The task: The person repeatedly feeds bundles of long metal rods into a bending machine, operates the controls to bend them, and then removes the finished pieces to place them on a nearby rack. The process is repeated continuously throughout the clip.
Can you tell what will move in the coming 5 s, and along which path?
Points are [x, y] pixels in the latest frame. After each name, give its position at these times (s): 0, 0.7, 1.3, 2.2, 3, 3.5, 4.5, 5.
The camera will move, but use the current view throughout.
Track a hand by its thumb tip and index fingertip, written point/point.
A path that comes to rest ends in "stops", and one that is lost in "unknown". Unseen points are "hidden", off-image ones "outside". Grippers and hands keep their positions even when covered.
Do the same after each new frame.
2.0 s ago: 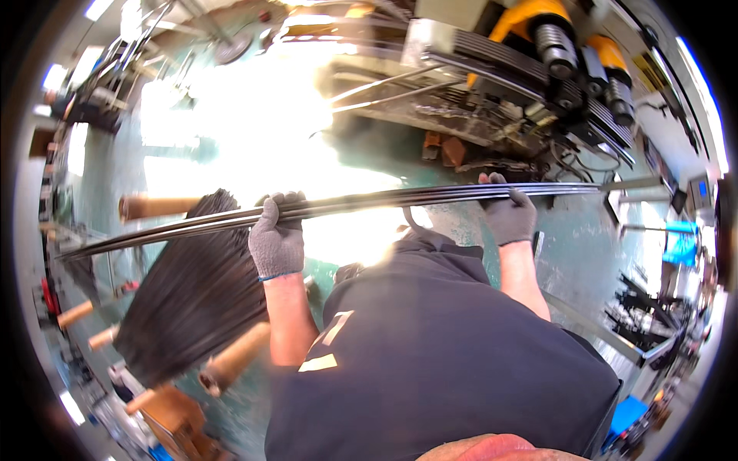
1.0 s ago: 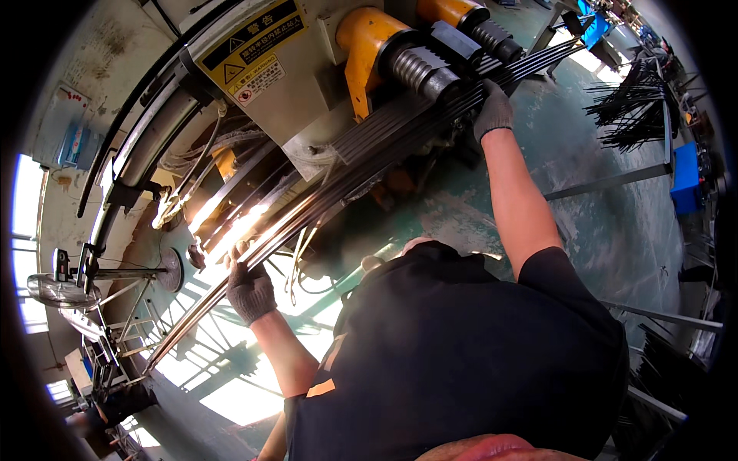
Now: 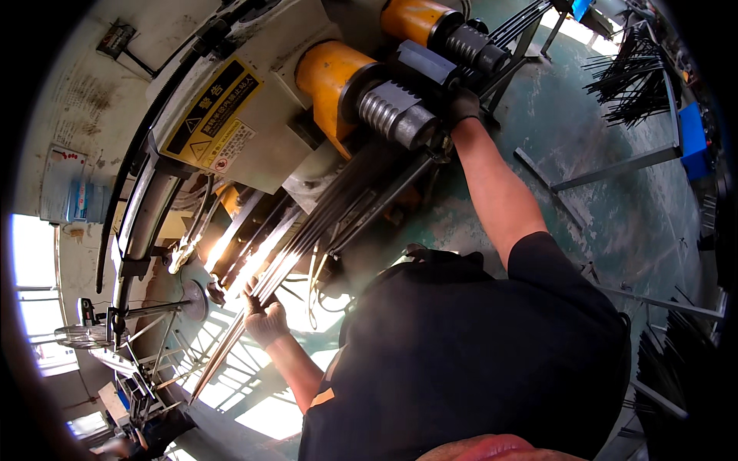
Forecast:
bundle of long black metal rods: [375, 167] [378, 171] [375, 174] [252, 303] [252, 305] [260, 293] [264, 280] [356, 170]
left hand: [241, 293]/[242, 283] [241, 294]/[244, 282] [297, 246]/[298, 239] [199, 370]/[199, 361] [195, 372]/[196, 363] [198, 367]/[199, 354] [199, 371]/[198, 358] [288, 337]/[295, 324]
right hand: [434, 85]/[447, 92] [435, 91]/[440, 88] [454, 86]/[442, 80] [487, 213]/[482, 226] [468, 230]/[473, 238] [466, 238]/[472, 246] [454, 239]/[458, 247] [453, 213]/[455, 209]

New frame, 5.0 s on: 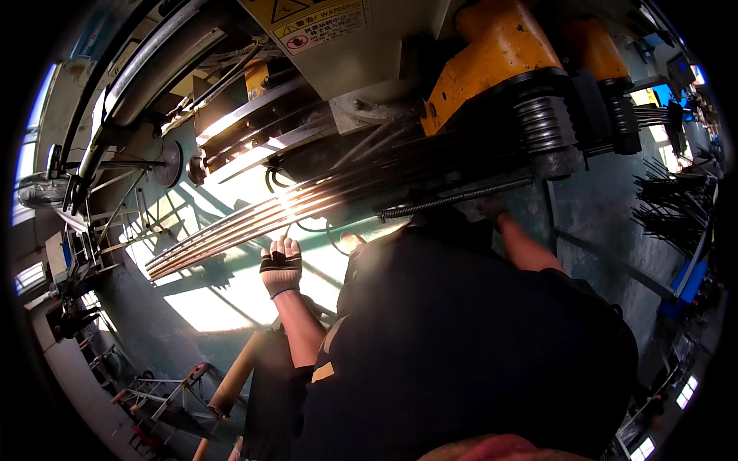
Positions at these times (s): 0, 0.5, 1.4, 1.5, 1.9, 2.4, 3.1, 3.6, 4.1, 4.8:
bundle of long black metal rods: [461, 150] [461, 150] [557, 134] [557, 132] [576, 146] [587, 167] [601, 164] [596, 168] [582, 156] [594, 156]
left hand: [261, 251]/[274, 240] [290, 218]/[298, 212] [220, 221]/[236, 196] [222, 222]/[238, 194] [117, 202]/[114, 173] unknown
right hand: [476, 207]/[479, 204] [483, 204]/[487, 201] [573, 118]/[560, 109] [568, 113]/[555, 105] [558, 108]/[555, 96] [560, 98]/[560, 88] [573, 101]/[567, 94] [570, 95]/[565, 87] [556, 90]/[557, 82] [542, 110]/[538, 97]

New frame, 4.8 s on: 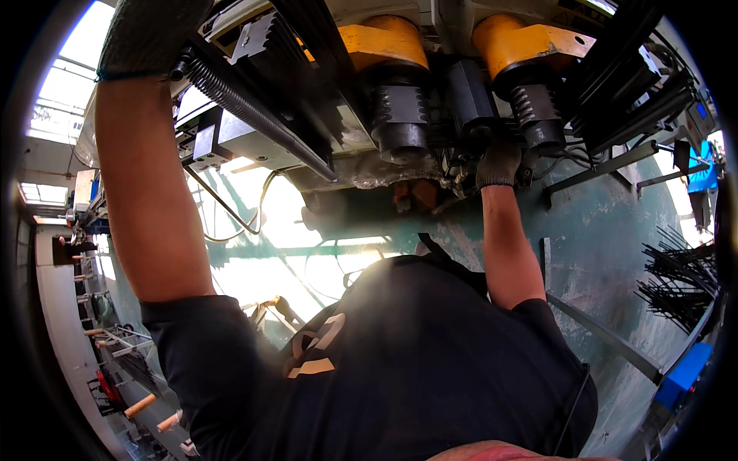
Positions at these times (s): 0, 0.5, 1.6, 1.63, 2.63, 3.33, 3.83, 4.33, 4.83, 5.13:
bundle of long black metal rods: [467, 144] [459, 152] [452, 269] [434, 276] outside hidden hidden hidden hidden hidden
left hand: outside outside [197, 389]/[196, 392] [211, 407]/[211, 411] outside outside outside [239, 445]/[240, 443] stops
right hand: [485, 134]/[481, 121] [478, 132]/[468, 125] [467, 166]/[474, 155] [455, 166]/[460, 157] unknown

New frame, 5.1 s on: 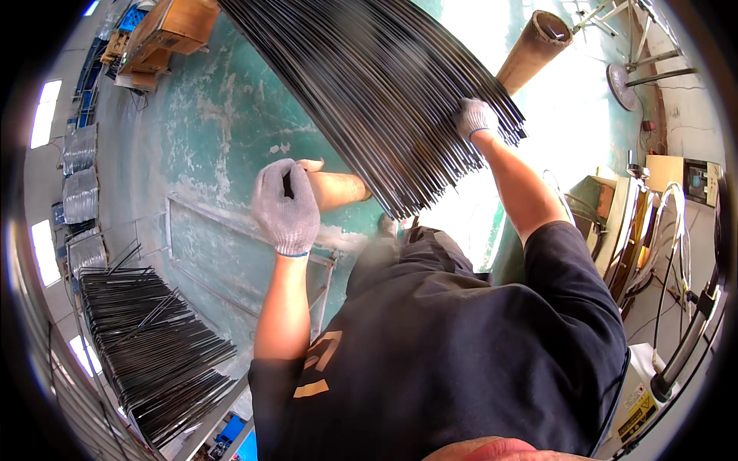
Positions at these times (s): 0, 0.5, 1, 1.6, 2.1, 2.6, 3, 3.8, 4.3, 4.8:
bundle of long black metal rods: hidden hidden [376, 67] [439, 211] [444, 256] [528, 331] [543, 356] [556, 357] stops
left hand: [295, 168]/[298, 167] [295, 168]/[303, 170] [309, 177]/[310, 177] [397, 149]/[405, 156] [465, 193]/[469, 191] [616, 355]/[619, 354] [650, 289]/[649, 297] [618, 351]/[614, 354] [644, 309]/[642, 311] [638, 322]/[635, 327]
right hand: [456, 117]/[461, 113] [457, 126]/[461, 124] [439, 117]/[441, 133] [470, 342]/[480, 342] [487, 402]/[485, 408] [519, 424]/[523, 420] [514, 453]/[512, 449] [529, 443]/[529, 436] stops

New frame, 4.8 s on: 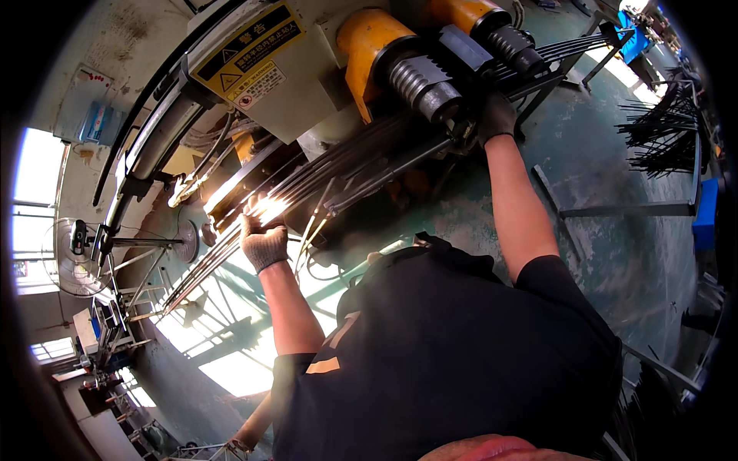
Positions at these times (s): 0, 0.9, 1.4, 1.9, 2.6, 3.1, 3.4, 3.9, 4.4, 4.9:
bundle of long black metal rods: [386, 133] [343, 159] [233, 243] [230, 248] [236, 242] [259, 212] [315, 163] [388, 126] stops
left hand: [244, 212]/[251, 198] [256, 219]/[269, 205] [181, 300]/[184, 293] [184, 295]/[183, 291] [189, 293]/[181, 287] [173, 309]/[177, 293] [181, 325]/[188, 311] [319, 252]/[321, 248] [301, 252]/[306, 247] [240, 256]/[247, 240]
right hand: [481, 85]/[477, 84] [449, 167]/[449, 164] [455, 206]/[454, 214] [429, 231]/[430, 237] [432, 231]/[434, 238] [428, 239]/[433, 247] [436, 241]/[435, 234] [458, 190]/[458, 185] [468, 221]/[470, 223] [501, 108]/[501, 101]

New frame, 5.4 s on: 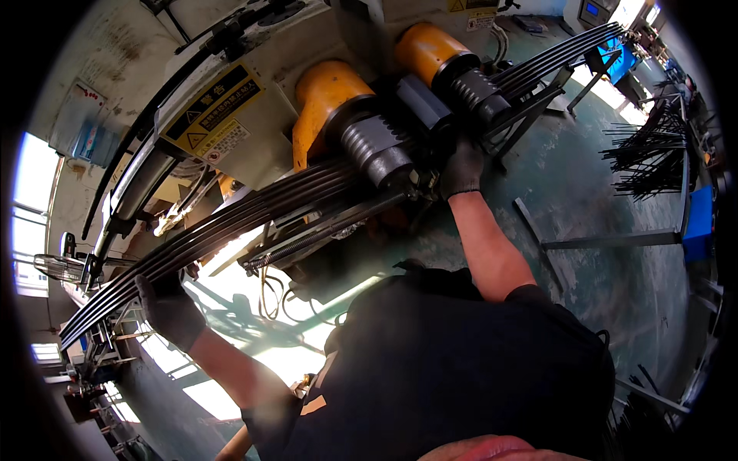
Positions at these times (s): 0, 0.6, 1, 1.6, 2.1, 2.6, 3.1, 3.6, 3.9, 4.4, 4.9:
bundle of long black metal rods: [424, 148] [433, 149] [429, 149] [431, 149] [430, 149] [431, 148] [441, 148] [430, 149] [430, 156] [446, 168] [408, 360]
left hand: [141, 279]/[148, 257] [134, 77]/[136, 60] outside outside outside outside outside outside outside outside outside
right hand: [460, 126]/[447, 124] [451, 116]/[448, 109] [443, 130]/[443, 107] [446, 111]/[443, 109] [447, 108]/[443, 107] [446, 106]/[444, 101] [451, 127]/[444, 126] [425, 132]/[418, 130] [438, 138]/[435, 137] [445, 130]/[439, 128] [371, 229]/[370, 213]

